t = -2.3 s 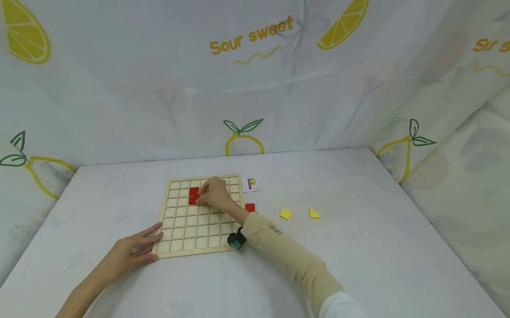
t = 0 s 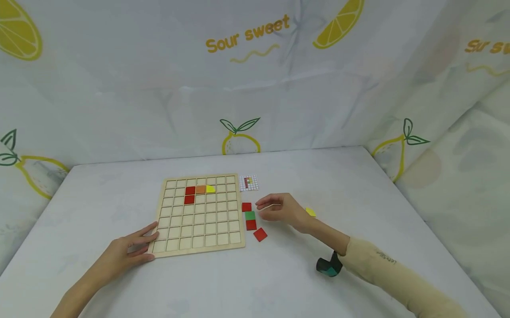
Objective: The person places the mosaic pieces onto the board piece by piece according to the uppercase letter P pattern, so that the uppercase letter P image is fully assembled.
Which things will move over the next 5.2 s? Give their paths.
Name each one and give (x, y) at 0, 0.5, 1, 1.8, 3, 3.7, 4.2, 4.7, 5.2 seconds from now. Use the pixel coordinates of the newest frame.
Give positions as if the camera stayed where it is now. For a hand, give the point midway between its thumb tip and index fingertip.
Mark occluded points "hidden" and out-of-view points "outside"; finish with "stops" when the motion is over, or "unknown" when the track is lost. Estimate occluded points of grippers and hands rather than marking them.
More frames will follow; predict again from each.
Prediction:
red square tile: (261, 234) (259, 237) (259, 237) (258, 245) (264, 226) (256, 211) (240, 207) (226, 206) (211, 205)
right hand: (263, 210) (263, 225) (267, 232) (266, 247) (272, 226) (265, 212) (248, 209) (234, 207) (219, 206)

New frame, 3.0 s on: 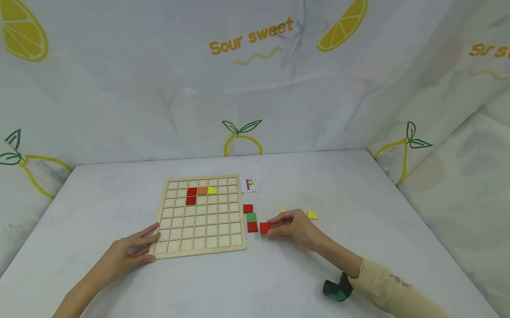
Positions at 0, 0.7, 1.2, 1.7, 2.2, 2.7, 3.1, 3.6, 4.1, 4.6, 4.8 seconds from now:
red square tile: (265, 228) (258, 213) (242, 209) (228, 208) (213, 207) (200, 208) (196, 209) (194, 210) stops
right hand: (273, 228) (267, 215) (249, 211) (235, 208) (221, 208) (207, 209) (203, 210) stops

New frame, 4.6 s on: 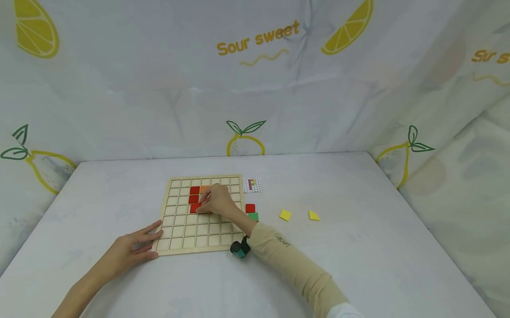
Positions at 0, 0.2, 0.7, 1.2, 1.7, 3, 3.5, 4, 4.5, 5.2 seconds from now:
red square tile: (250, 208) (250, 208) (250, 208) (250, 208) (250, 208) (250, 208) (250, 206) (252, 203) (255, 203) (262, 199)
right hand: (203, 209) (203, 209) (202, 210) (206, 207) (242, 202) (259, 207) (258, 208) (260, 204) (262, 203) (269, 200)

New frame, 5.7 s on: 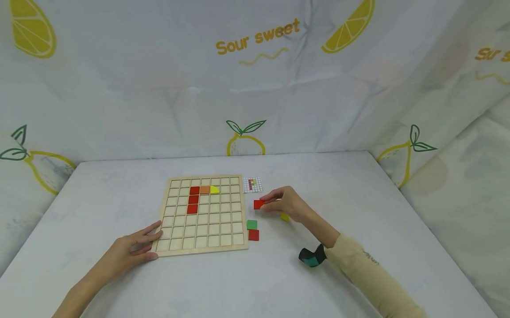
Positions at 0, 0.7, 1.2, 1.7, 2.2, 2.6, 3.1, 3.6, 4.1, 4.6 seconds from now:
red square tile: (259, 205) (233, 214) (211, 216) (200, 217) (195, 218) stops
right hand: (266, 206) (240, 214) (218, 218) (206, 218) (201, 221) (200, 220) (200, 220) (200, 220) (215, 213) (258, 216)

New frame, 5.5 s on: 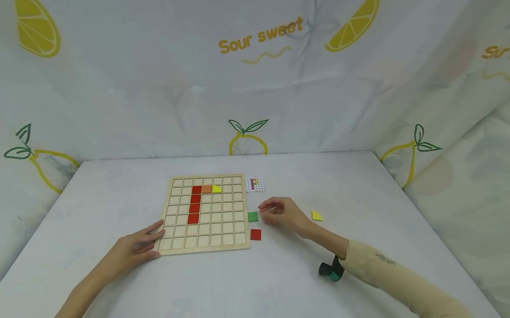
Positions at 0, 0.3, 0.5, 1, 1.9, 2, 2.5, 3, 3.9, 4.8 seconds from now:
red square tile: (256, 234) (256, 234) (256, 234) (255, 235) (258, 228) (259, 227) (263, 225) (257, 224) (244, 221) (226, 222)
right hand: (266, 214) (267, 232) (268, 239) (264, 238) (267, 230) (268, 228) (271, 225) (266, 225) (253, 222) (235, 223)

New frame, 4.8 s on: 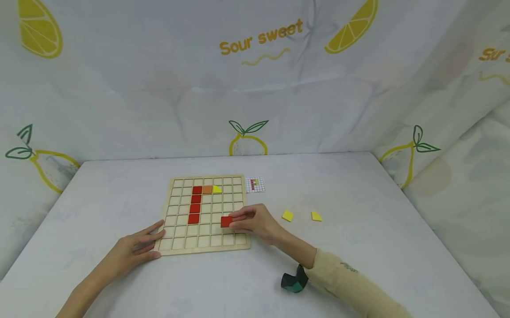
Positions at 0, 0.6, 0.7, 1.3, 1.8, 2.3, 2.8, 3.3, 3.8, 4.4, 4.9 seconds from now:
red square tile: (226, 222) (213, 227) (211, 228) (203, 227) (198, 228) (195, 229) stops
right hand: (236, 223) (222, 228) (220, 228) (210, 228) (206, 229) (205, 231) (203, 231) (202, 232) (201, 232) (217, 224) (250, 209)

